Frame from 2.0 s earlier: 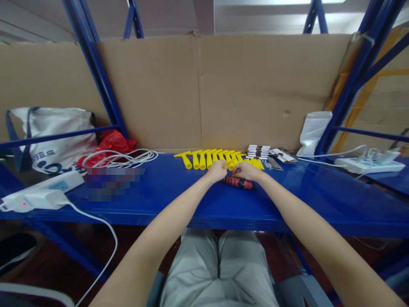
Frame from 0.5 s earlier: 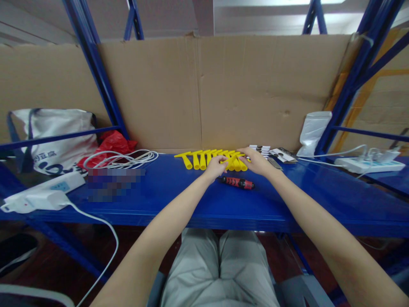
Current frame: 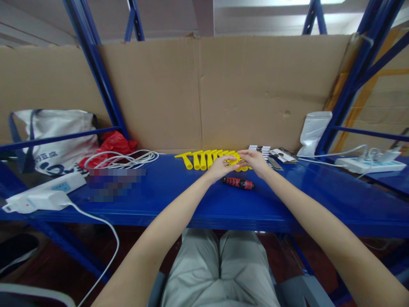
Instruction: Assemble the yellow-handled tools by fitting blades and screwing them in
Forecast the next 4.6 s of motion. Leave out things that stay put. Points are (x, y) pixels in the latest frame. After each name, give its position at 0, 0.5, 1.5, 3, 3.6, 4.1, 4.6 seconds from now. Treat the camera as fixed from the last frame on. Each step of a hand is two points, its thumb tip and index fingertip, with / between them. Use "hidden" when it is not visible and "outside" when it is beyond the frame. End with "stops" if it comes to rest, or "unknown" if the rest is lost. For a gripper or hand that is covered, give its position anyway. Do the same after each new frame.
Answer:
yellow T-shaped scraper handle: (187, 160) (187, 160) (187, 160) (187, 159) (189, 155) (185, 147) (189, 141)
left hand: (237, 165)/(239, 159) (232, 163)/(233, 156) (227, 165)/(230, 158) (193, 163)/(188, 159) (192, 156)/(191, 153) (191, 150)/(188, 146) (191, 140)/(192, 143)
right hand: (239, 155)/(235, 153) (233, 162)/(231, 150) (264, 163)/(260, 159) (240, 170)/(238, 173) stops

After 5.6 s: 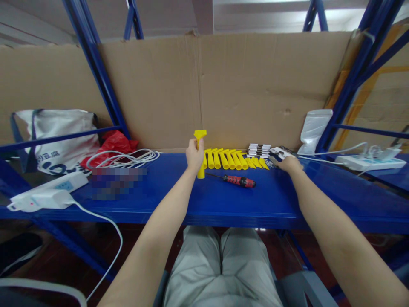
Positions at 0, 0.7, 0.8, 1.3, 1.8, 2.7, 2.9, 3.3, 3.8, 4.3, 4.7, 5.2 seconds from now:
yellow T-shaped scraper handle: (201, 153) (201, 154) (202, 154) (217, 165) (219, 168) (219, 167) (219, 167) (220, 168) (218, 169) (224, 170) stops
flat metal scraper blade: hidden (275, 160) (275, 159) (236, 150) (235, 159) (235, 157) (236, 158) (237, 157) (237, 157) (247, 165) (247, 165) (243, 160)
left hand: (200, 138)/(200, 141) (201, 138)/(201, 142) (202, 139)/(201, 142) (228, 161)/(225, 161) (232, 166)/(228, 162) (231, 165)/(229, 153) (231, 165)/(232, 155) (232, 166)/(235, 158) (232, 166)/(237, 158) (240, 170)/(245, 162) (240, 169)/(245, 161) (236, 167)/(241, 159)

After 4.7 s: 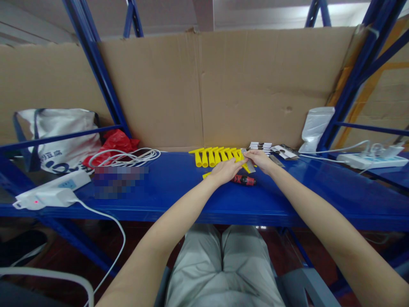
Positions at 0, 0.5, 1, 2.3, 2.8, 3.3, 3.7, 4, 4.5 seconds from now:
small yellow clamp plate: hidden hidden (264, 161) hidden (242, 158) (243, 161) (242, 159) stops
left hand: (241, 168)/(246, 159) (237, 166)/(242, 157) (236, 165)/(240, 158) (236, 166)/(240, 155) (235, 165)/(235, 153) (238, 167)/(238, 160) stops
right hand: (242, 153)/(244, 158) (250, 151)/(249, 156) (265, 163)/(267, 160) unknown

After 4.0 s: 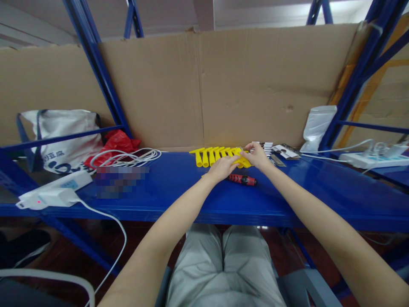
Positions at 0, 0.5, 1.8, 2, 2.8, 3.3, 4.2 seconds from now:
right hand: (240, 151)/(245, 149) (244, 157)/(245, 160) (273, 162)/(272, 163) (274, 162)/(273, 163) (261, 155)/(259, 157) (243, 157)/(243, 159) (242, 158)/(244, 158)

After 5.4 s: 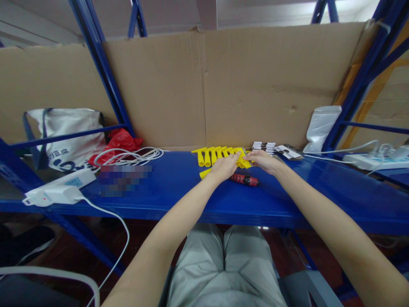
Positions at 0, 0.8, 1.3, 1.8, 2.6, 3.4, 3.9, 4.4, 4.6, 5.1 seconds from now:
small yellow clamp plate: (243, 159) (242, 159) (242, 159) (242, 159) (243, 159) (243, 160) (243, 160) (242, 159) (238, 154) (229, 148)
left hand: (235, 163)/(239, 151) (231, 164)/(237, 154) (232, 165)/(238, 154) (233, 164)/(238, 154) (233, 165)/(239, 155) (232, 165)/(239, 154) (232, 164)/(239, 154) (232, 164)/(239, 154) (230, 159)/(236, 150) (232, 158)/(229, 156)
right hand: (239, 156)/(245, 160) (277, 158)/(277, 162) (279, 161)/(273, 161) (275, 161)/(273, 163) (274, 161)/(273, 162) (277, 162)/(276, 164) (278, 163)/(277, 165) (279, 162)/(276, 166) (278, 159)/(275, 163) (252, 152)/(250, 153)

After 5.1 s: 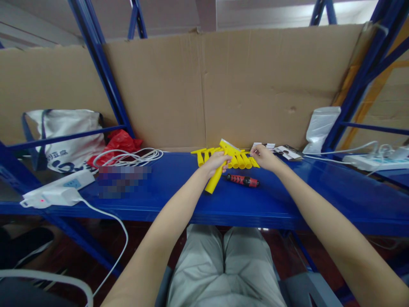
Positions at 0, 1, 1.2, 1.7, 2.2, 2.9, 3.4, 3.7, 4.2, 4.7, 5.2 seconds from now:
red and black screwdriver: (241, 180) (241, 180) (241, 180) (241, 180) (241, 180) (240, 180) (249, 161) (258, 153) (265, 144) stops
small yellow clamp plate: (229, 149) (233, 155) (232, 153) (228, 152) (224, 151) (218, 152) (219, 152) (218, 152) (221, 154) stops
right hand: (252, 152)/(249, 154) (241, 157)/(241, 159) (240, 157)/(238, 159) (240, 160)/(230, 158) (238, 163)/(228, 154) (247, 188)/(246, 183) (250, 162)/(253, 161) (259, 143)/(262, 148) (270, 134)/(271, 140) (267, 135)/(269, 141) (267, 135)/(269, 141)

